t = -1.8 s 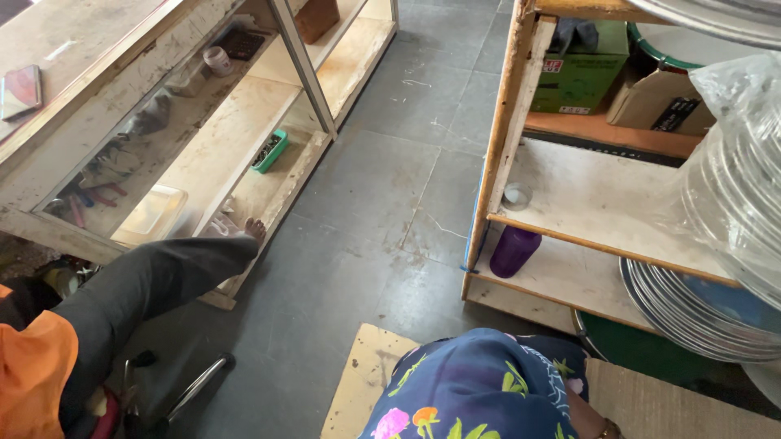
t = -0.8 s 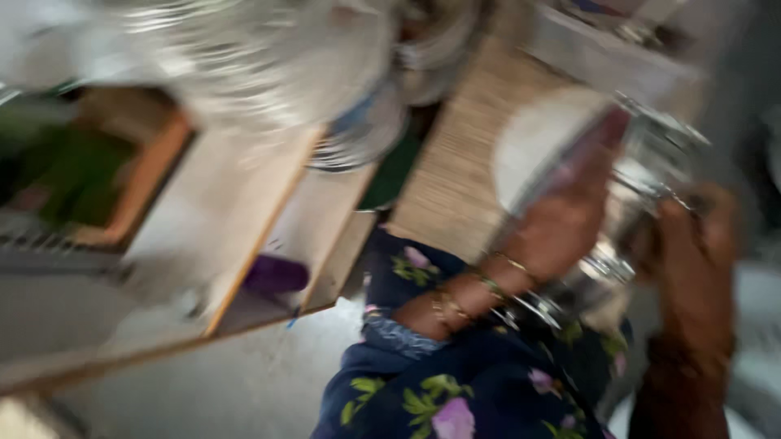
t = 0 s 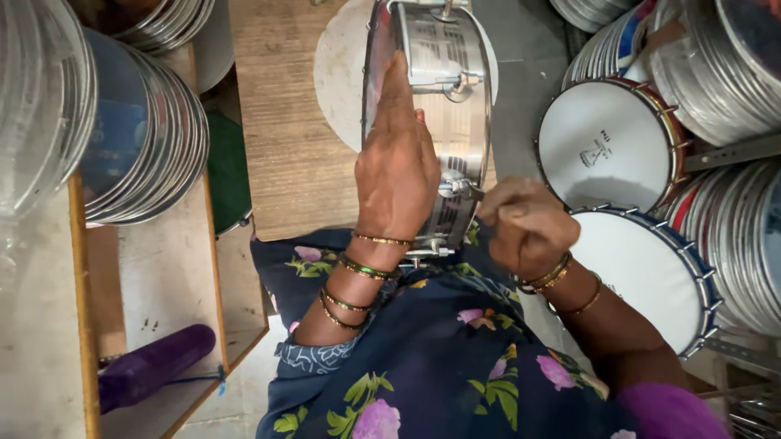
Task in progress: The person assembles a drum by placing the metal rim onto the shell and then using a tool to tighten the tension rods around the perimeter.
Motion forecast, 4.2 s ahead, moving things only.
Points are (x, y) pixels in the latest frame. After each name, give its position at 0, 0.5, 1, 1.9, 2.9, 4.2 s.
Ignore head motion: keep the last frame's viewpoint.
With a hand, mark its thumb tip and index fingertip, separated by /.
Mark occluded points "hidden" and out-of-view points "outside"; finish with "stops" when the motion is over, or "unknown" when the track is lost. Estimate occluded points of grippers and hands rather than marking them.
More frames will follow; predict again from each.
steel drum with tension rods: (439, 128) (436, 130) (436, 128) (436, 128) (435, 135) (421, 141)
small metal wrench: (491, 202) (520, 148) (506, 149) (488, 108) (488, 107) hidden
left hand: (418, 115)/(394, 55) (417, 128)/(393, 67) (419, 133)/(394, 69) (415, 133)/(389, 75) (415, 136)/(388, 78) (386, 154)/(355, 107)
right hand: (509, 204)/(512, 203) (529, 126)/(534, 108) (495, 146)/(493, 139) (477, 123)/(476, 115) (484, 118)/(481, 100) (434, 241)/(442, 231)

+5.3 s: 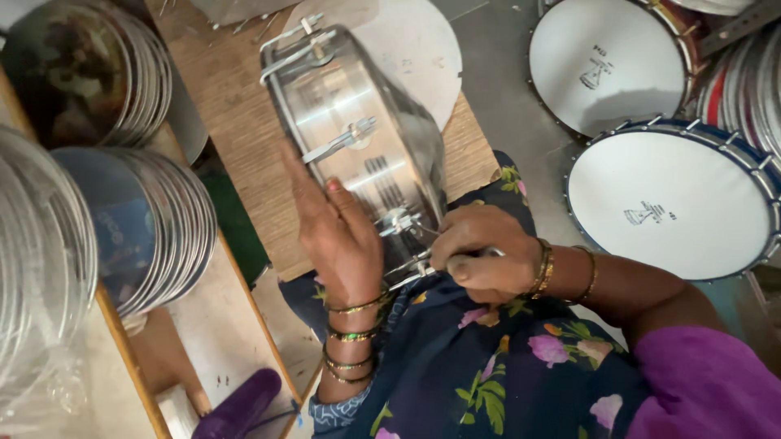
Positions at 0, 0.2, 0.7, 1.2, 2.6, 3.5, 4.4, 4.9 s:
steel drum with tension rods: (360, 149) (365, 150) (366, 160) (362, 174) stops
small metal wrench: (461, 245) (442, 243) (415, 177) (420, 199) (432, 194) (399, 147) (385, 130) (397, 150)
left hand: (331, 181)/(285, 145) (337, 179)/(293, 141) (348, 193)/(303, 154) (352, 220)/(306, 187) (356, 228)/(303, 194) (354, 232)/(303, 198) stops
right hand: (446, 260)/(446, 269) (431, 258)/(434, 263) (411, 192)/(402, 175) (426, 205)/(433, 196) (428, 188)/(421, 195) (390, 138)/(385, 107) (357, 109)/(344, 90) (383, 141)/(378, 111)

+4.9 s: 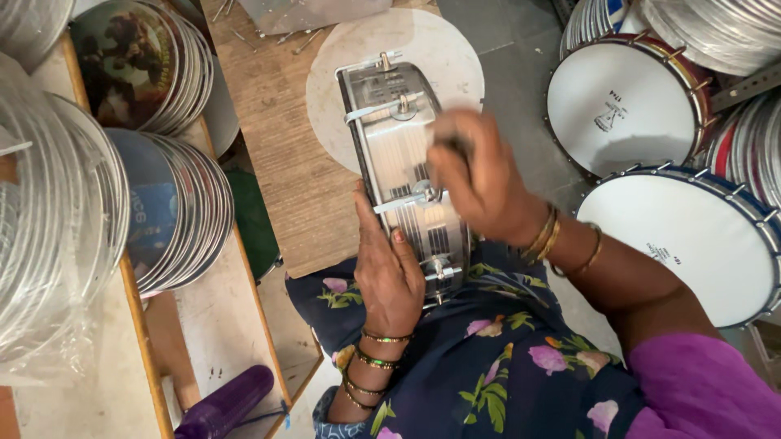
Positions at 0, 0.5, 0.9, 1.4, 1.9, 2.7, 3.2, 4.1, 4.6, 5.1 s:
small metal wrench: (445, 156) (463, 184) (434, 143) (460, 201) (469, 165) (450, 189) (436, 140) (430, 154) (456, 199) (471, 188)
right hand: (433, 147)/(433, 119) (456, 173)/(457, 153) (412, 115)/(406, 101) (449, 189)/(446, 199) (457, 157)/(453, 137) (440, 178)/(436, 160) (419, 110)/(407, 81) (420, 146)/(412, 116) (453, 189)/(459, 171) (476, 183)/(488, 169)

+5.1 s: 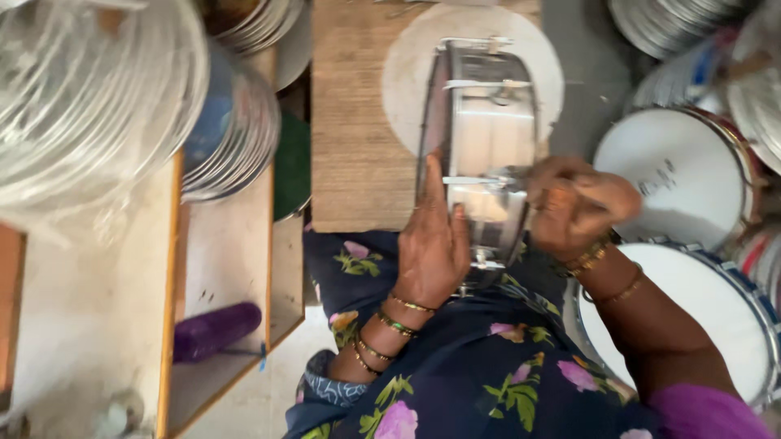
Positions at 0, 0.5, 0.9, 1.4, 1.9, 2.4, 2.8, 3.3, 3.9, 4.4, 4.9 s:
steel drum with tension rods: (482, 165) (467, 152) (488, 135) (485, 139) (453, 143) (455, 145) (465, 168) (486, 182) (492, 184) (485, 187) (484, 167)
small metal wrench: (549, 189) (590, 177) (574, 174) (578, 174) (584, 184) (556, 234) (538, 252) (551, 212) (551, 208) (554, 204) (559, 200)
left hand: (458, 207)/(424, 158) (456, 208)/(424, 161) (463, 203)/(433, 157) (464, 205)/(430, 162) (456, 203)/(423, 155) (437, 215)/(411, 163) (434, 224)/(416, 174) (448, 217)/(415, 173) (443, 229)/(412, 191) (444, 230)/(410, 189) (449, 221)/(420, 177)
right hand: (554, 186)/(577, 176) (591, 171)/(575, 156) (561, 173)/(570, 167) (587, 168)/(607, 147) (603, 194)/(629, 166) (579, 234)/(537, 245) (556, 259)/(526, 257) (551, 213)/(588, 212) (549, 217)/(581, 203) (555, 202)/(579, 194) (578, 201)/(606, 187)

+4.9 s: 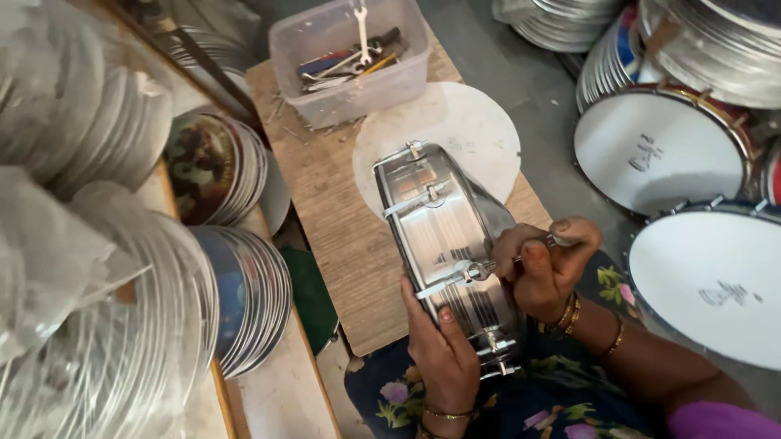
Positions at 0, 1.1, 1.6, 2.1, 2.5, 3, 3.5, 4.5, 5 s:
steel drum with tension rods: (449, 246) (470, 294) (462, 293) (460, 289) (450, 273) (450, 289) (451, 285) (462, 286) (460, 293)
small metal wrench: (519, 256) (522, 268) (499, 252) (488, 256) (517, 279) (547, 360) (524, 300) (566, 315) (546, 312)
left hand: (442, 307)/(402, 277) (451, 318)/(414, 286) (454, 325)/(417, 295) (462, 329)/(423, 303) (455, 331)/(413, 306) (448, 315)/(403, 290) (456, 316)/(410, 291) (465, 320)/(421, 294) (470, 341)/(418, 317)
right hand: (535, 250)/(549, 231) (516, 263)/(531, 247) (486, 237)/(489, 210) (460, 232)/(451, 210) (504, 273)/(506, 249) (544, 359)/(564, 375) (523, 307)/(516, 283) (560, 302)/(567, 255) (552, 311)/(567, 291)

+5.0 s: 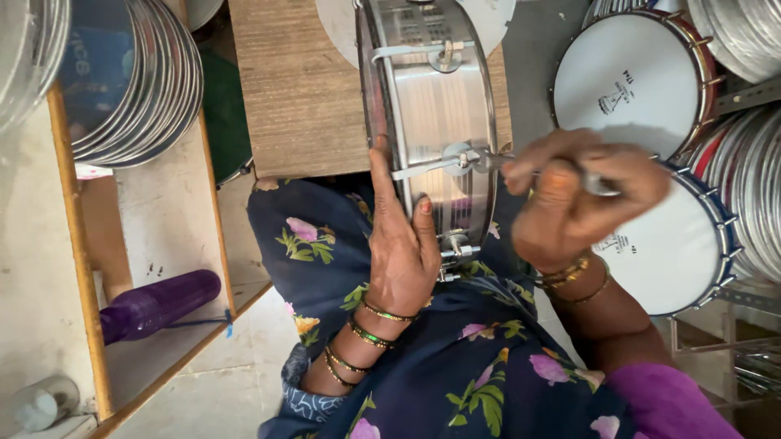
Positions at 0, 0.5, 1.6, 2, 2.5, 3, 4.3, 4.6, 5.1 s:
small metal wrench: (543, 171) (500, 110) (530, 129) (528, 167) (532, 171) (522, 215) (521, 194) (518, 157) (524, 174)
left hand: (421, 198)/(368, 149) (423, 201)/(391, 181) (423, 206)/(386, 173) (426, 209)/(391, 177) (426, 210)/(394, 177) (426, 215)/(392, 180) (419, 209)/(379, 160) stops
right hand: (551, 171)/(587, 147) (498, 54)/(502, 35) (560, 89)/(583, 51) (523, 148)/(551, 131) (536, 143)/(562, 130) (531, 221)/(563, 216) (526, 183)/(553, 170) (518, 137)/(536, 112) (532, 165)/(543, 130)

